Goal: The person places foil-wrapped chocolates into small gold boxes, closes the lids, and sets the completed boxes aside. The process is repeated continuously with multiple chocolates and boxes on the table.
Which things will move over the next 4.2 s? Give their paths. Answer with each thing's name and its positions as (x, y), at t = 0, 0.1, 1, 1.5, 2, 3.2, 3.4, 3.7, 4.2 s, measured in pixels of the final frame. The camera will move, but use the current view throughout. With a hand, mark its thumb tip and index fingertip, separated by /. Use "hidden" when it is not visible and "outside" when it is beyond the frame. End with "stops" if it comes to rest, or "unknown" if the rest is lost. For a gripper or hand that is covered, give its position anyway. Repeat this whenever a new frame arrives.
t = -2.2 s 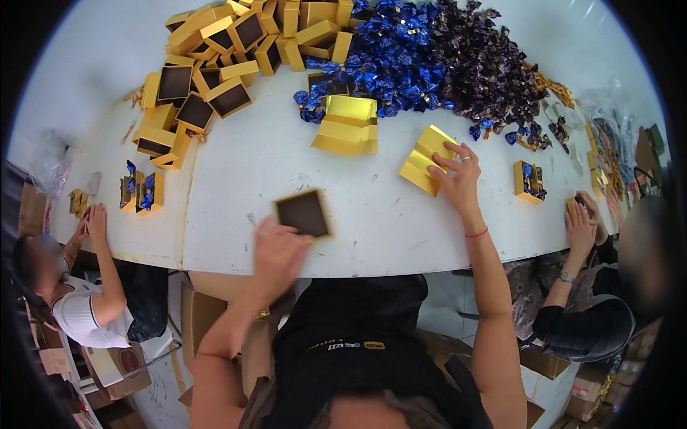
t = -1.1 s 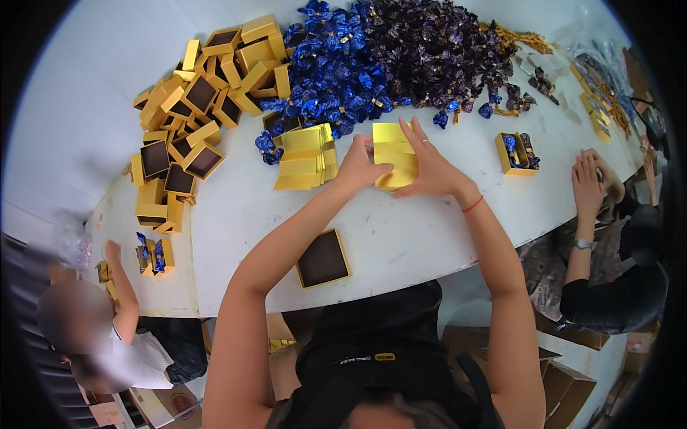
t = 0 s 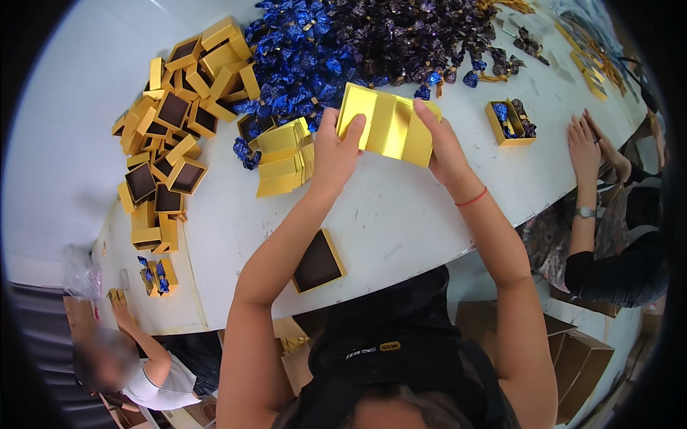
gold box with dark interior: (318, 262) (318, 262) (318, 262) (318, 262) (318, 262) (324, 258) (335, 259) (339, 261) (329, 265)
stack of gold card inserts: (388, 125) (386, 142) (399, 181) (372, 133) (368, 138) (390, 154) stops
folded gold card insert: hidden hidden hidden hidden hidden (428, 144) (338, 257) stops
left hand: (359, 117)/(351, 118) (359, 130)/(354, 128) (398, 190)/(390, 174) (378, 89)/(367, 96) (265, 261)/(269, 256) (342, 286)/(293, 235) (356, 286)/(305, 231) (358, 288)/(317, 238) (359, 286)/(313, 237)
right hand: (411, 107)/(398, 104) (404, 117)/(394, 116) (400, 202)/(408, 177) (394, 126)/(398, 124) (403, 161)/(368, 117) (428, 143)/(428, 135) (348, 249)/(350, 240) (348, 275)/(342, 268) (349, 254)/(344, 250)

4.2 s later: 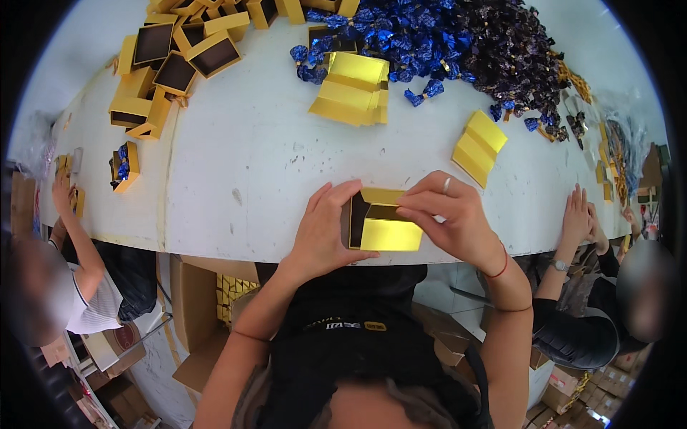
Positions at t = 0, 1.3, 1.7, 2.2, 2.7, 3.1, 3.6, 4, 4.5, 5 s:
gold box with dark interior: (367, 221) (377, 225) (373, 230) (369, 229) (373, 232) (372, 225) (371, 230) (344, 217) (215, 185) (132, 164)
gold box with dark interior: (129, 114) (129, 114) (129, 114) (129, 114) (129, 114) (129, 114) (129, 114) (129, 114) (218, 145) (373, 208)
folded gold card insert: (391, 219) (375, 231) (375, 231) (375, 231) (375, 231) (375, 231) (375, 231) (349, 216) hidden hidden
blue foil-wrapped chocolate: (424, 92) (422, 121) (368, 217) (368, 218) (375, 219) (377, 219) (372, 216) (342, 205) (195, 180) (113, 169)
dark purple foil-wrapped chocolate: hidden hidden hidden hidden (442, 179) (356, 247) (368, 248) (351, 232) (213, 187) (129, 157)
left hand: (374, 253)/(361, 184) (364, 229)/(360, 214) (370, 228)/(361, 213) (362, 233)/(360, 219) (364, 234)/(361, 221) (352, 227)/(363, 216) (361, 223)/(357, 208) (348, 249)/(357, 210) (147, 118)/(134, 120) (333, 244)/(336, 230)
right hand: (399, 218)/(399, 213) (427, 135)/(422, 123) (384, 226)/(384, 221) (492, 98)/(499, 75) (460, 170)/(460, 169) (357, 264)/(358, 253) (395, 244)/(388, 227) (413, 230)/(415, 222) (502, 181)/(514, 161) (485, 178)/(494, 166)

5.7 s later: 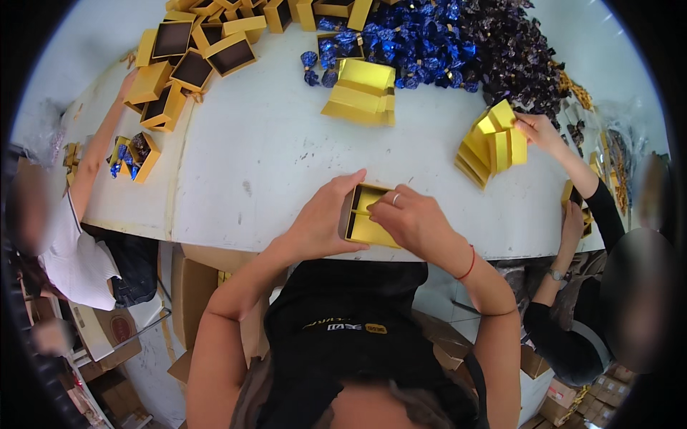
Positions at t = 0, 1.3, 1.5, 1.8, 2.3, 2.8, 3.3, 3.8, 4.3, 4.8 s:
gold box with dark interior: (372, 214) (371, 212) (370, 213) (372, 213) (369, 215) (353, 221) (157, 145) (150, 155) stops
gold box with dark interior: hidden hidden hidden hidden hidden hidden hidden (263, 143) (370, 218) (376, 221)
folded gold card insert: hidden hidden hidden hidden hidden hidden hidden (480, 142) (388, 210) (376, 221)
blue foil-wrapped chocolate: hidden (393, 109) (371, 195) (374, 202) (376, 202) (367, 206) (146, 137) hidden hidden hidden
dark purple foil-wrapped chocolate: hidden hidden hidden hidden (426, 192) (358, 227) hidden hidden hidden hidden
left hand: (362, 247)/(360, 172) (356, 216)/(345, 169) (358, 216)/(351, 173) (354, 217)/(359, 205) (360, 214)/(363, 205) (363, 231)/(348, 204) (155, 133)/(138, 126) (250, 183)/(246, 176) (366, 252)/(352, 166) (363, 230)/(365, 216)
right hand: (381, 220)/(382, 216) (396, 125)/(403, 109) (389, 208)/(388, 196) (446, 114)/(452, 107) (434, 192)/(433, 176) (393, 217)/(389, 206) (492, 167)/(502, 149) (472, 152)/(486, 139) (408, 212)/(406, 197) (397, 209)/(395, 199)

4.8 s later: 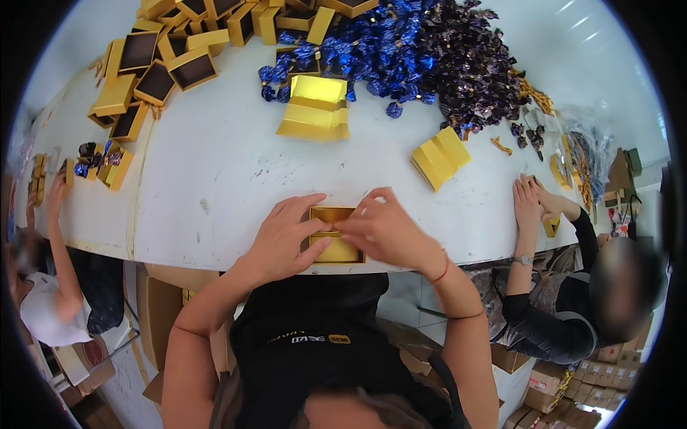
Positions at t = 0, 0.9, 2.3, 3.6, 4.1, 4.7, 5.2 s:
gold box with dark interior: (336, 235) (333, 235) (322, 228) (134, 158) stops
gold box with dark interior: hidden hidden hidden (311, 220) (317, 214) (319, 217) (328, 226)
folded gold card insert: hidden hidden hidden (442, 160) (428, 164) (362, 218) (330, 227)
blue foil-wrapped chocolate: hidden hidden (342, 242) (148, 121) stops
left hand: (324, 243)/(326, 229) (327, 233)/(322, 198) (346, 255)/(341, 211) (303, 197)/(299, 185) (330, 201)/(330, 186) (320, 258)/(317, 174) (322, 266)/(331, 185)
right hand: (358, 222)/(356, 212) (330, 215)/(329, 202) (346, 247)/(346, 235) (437, 170)/(439, 165) (418, 179)/(447, 156) (392, 216)/(392, 204) (348, 234)/(341, 227)

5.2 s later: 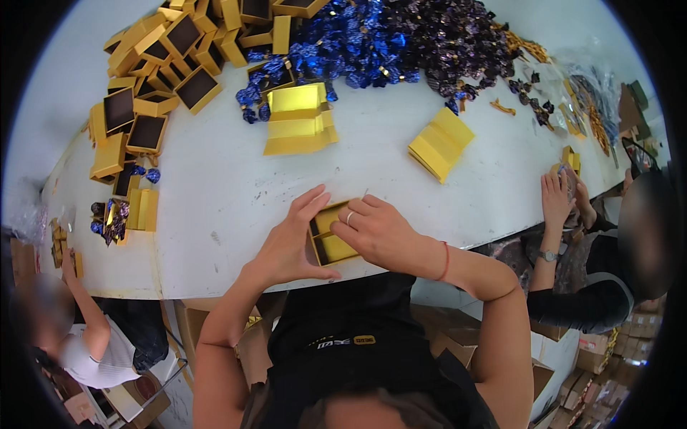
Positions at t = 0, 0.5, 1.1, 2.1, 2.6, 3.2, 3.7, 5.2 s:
gold box with dark interior: (336, 232) (339, 237) (346, 236) (344, 236) (344, 240) (266, 208) (145, 197) (145, 197)
gold box with dark interior: (145, 133) (145, 133) (145, 133) (145, 133) (145, 133) (145, 133) (152, 125) (337, 231)
folded gold card insert: (338, 233) (340, 238) (349, 237) (349, 237) (349, 237) (280, 205) hidden hidden
folded gold card insert: hidden hidden hidden hidden hidden hidden (440, 137) (337, 234)
dark purple foil-wrapped chocolate: hidden hidden (409, 123) (339, 226) (339, 228) (262, 193) hidden (135, 194)
blue foil-wrapped chocolate: hidden hidden hidden (389, 100) (346, 242) (275, 219) hidden (147, 198)
left hand: (337, 273)/(325, 194) (337, 277)/(338, 216) (336, 246)/(332, 230) (335, 241)/(331, 223) (331, 233)/(331, 221) (280, 227)/(268, 194) (167, 139)/(155, 128) (345, 261)/(325, 226)
right hand: (356, 237)/(346, 232) (361, 232)/(353, 231) (408, 134)/(408, 113) (392, 110)/(386, 96) (353, 259)/(358, 246) (391, 234)/(385, 213) (429, 157)/(444, 126) (422, 131)/(401, 117)

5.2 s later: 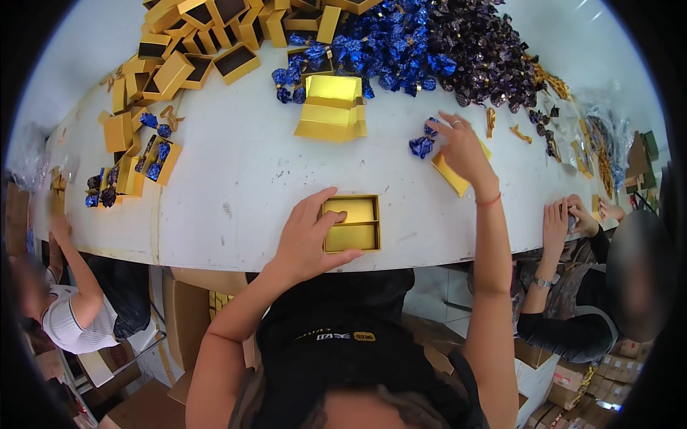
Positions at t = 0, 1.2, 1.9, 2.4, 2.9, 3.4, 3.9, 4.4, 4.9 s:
gold box with dark interior: (351, 223) (354, 224) (265, 185) (152, 166) (135, 169) stops
gold box with dark interior: hidden hidden hidden hidden hidden hidden (115, 108) (189, 118) (334, 185)
folded gold card insert: (352, 223) (352, 223) (268, 185) (154, 165) (136, 166) stops
blue foil-wrapped chocolate: (156, 124) (156, 124) (156, 124) (156, 124) (156, 128) (89, 205) hidden hidden hidden
blue foil-wrapped chocolate: (425, 138) (353, 212) (264, 172) (150, 158) (130, 160) stops
dark purple foil-wrapped chocolate: hidden (503, 109) (275, 194) (156, 168) (133, 172) stops
left hand: (353, 254)/(339, 216) (360, 255)/(350, 209) (276, 212)/(264, 176) (163, 178)/(145, 171) (160, 125)/(151, 121) (95, 201)/(93, 204) (140, 117)/(125, 111) (182, 114)/(175, 104) (322, 206)/(310, 157)
right hand: (442, 142)/(425, 125) (483, 107)/(491, 98) (351, 241)/(343, 227) (415, 226)/(413, 220) (422, 220)/(418, 215) (419, 223)/(415, 218) (411, 223)/(411, 219) (451, 199)/(460, 187) (437, 179)/(457, 156)

